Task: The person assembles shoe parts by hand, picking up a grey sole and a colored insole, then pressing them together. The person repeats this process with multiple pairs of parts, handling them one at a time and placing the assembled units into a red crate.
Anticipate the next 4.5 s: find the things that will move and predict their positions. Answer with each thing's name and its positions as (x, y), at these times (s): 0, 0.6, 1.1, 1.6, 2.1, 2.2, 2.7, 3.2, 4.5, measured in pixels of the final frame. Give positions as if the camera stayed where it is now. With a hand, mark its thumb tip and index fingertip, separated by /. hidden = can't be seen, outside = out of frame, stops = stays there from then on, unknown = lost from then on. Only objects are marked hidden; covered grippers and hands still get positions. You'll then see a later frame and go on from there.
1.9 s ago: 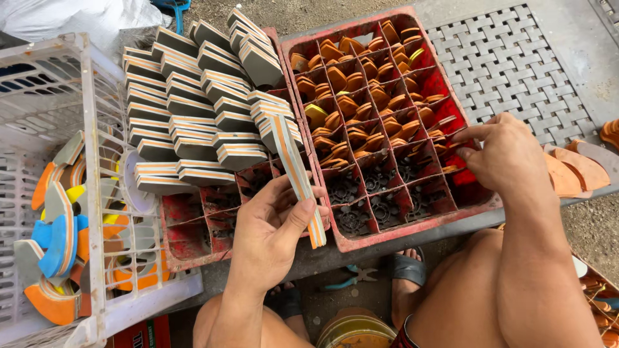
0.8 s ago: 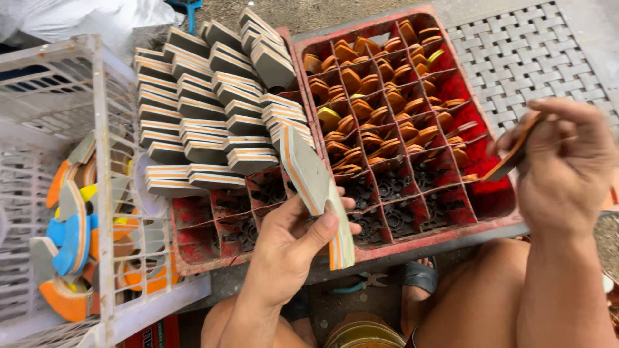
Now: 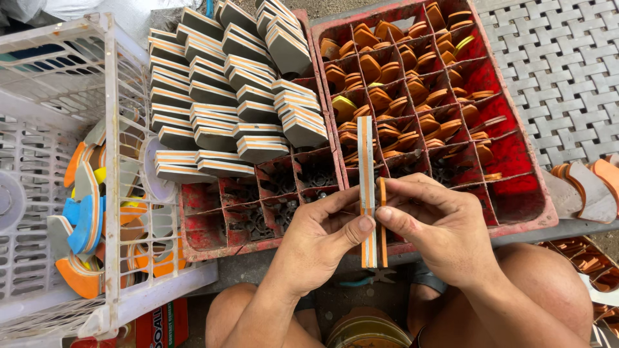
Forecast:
left hand: (370, 220)/(371, 190) (376, 225)/(378, 193) (380, 232)/(385, 194) (369, 223)/(375, 189) (376, 229)/(382, 196) (376, 228)/(381, 196) (375, 228)/(380, 194) (375, 226)/(380, 194) (383, 231)/(378, 188)
right hand: (384, 214)/(380, 186) (383, 215)/(380, 190) (385, 213)/(383, 186) (381, 277)/(374, 177) (383, 275)/(378, 176) (383, 277)/(377, 176) (382, 274)/(377, 177) (379, 273)/(376, 175) (386, 212)/(388, 189)

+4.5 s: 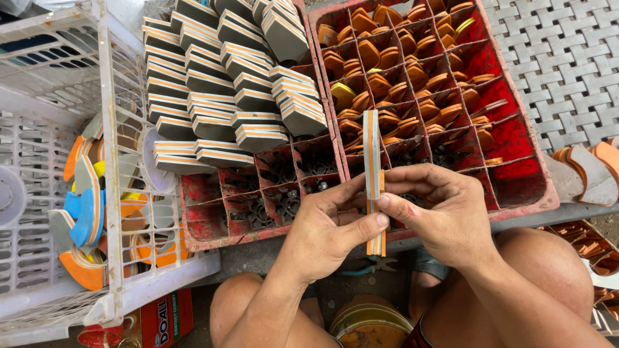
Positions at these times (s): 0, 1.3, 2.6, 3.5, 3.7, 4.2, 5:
grey sole with orange-striped edge: (372, 184) (376, 177) (364, 184) (395, 158) (398, 148) (405, 154) (428, 151)
orange and brown curved insole: (383, 213) (386, 219) (379, 221) (387, 197) (385, 200) (383, 200) (385, 188)
left hand: (382, 219)/(377, 175) (384, 212)/(382, 175) (375, 225)/(383, 180) (381, 210)/(370, 182) (394, 226)/(369, 178) (388, 234)/(374, 186) (387, 207)/(384, 187)
right hand: (384, 199)/(386, 176) (383, 188)/(385, 172) (396, 219)/(383, 157) (401, 178)/(407, 159) (402, 167)/(414, 158) (409, 185)/(427, 172) (403, 184)/(396, 162)

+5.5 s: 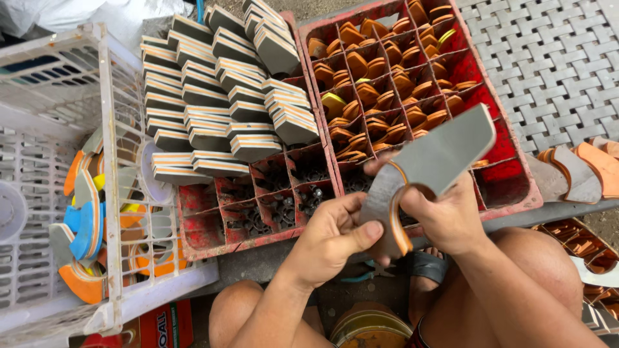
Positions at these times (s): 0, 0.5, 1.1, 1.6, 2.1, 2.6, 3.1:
grey sole with orange-striped edge: (426, 169) (397, 216) (383, 232) (318, 198) (76, 236) (76, 236) hidden
orange and brown curved insole: (383, 208) (381, 252) (375, 267) (288, 251) (48, 296) stops
left hand: (381, 225)/(393, 212) (363, 200)/(404, 225) (381, 223)/(397, 244) (309, 194)/(347, 197) (23, 229)/(59, 213) (218, 161)/(195, 179) (178, 181)/(172, 193)
right hand: (404, 192)/(392, 162) (421, 202)/(388, 198) (431, 222)/(368, 206) (444, 132)/(408, 121) (472, 139)/(486, 133) (462, 131)/(478, 126) (459, 128)/(471, 126)

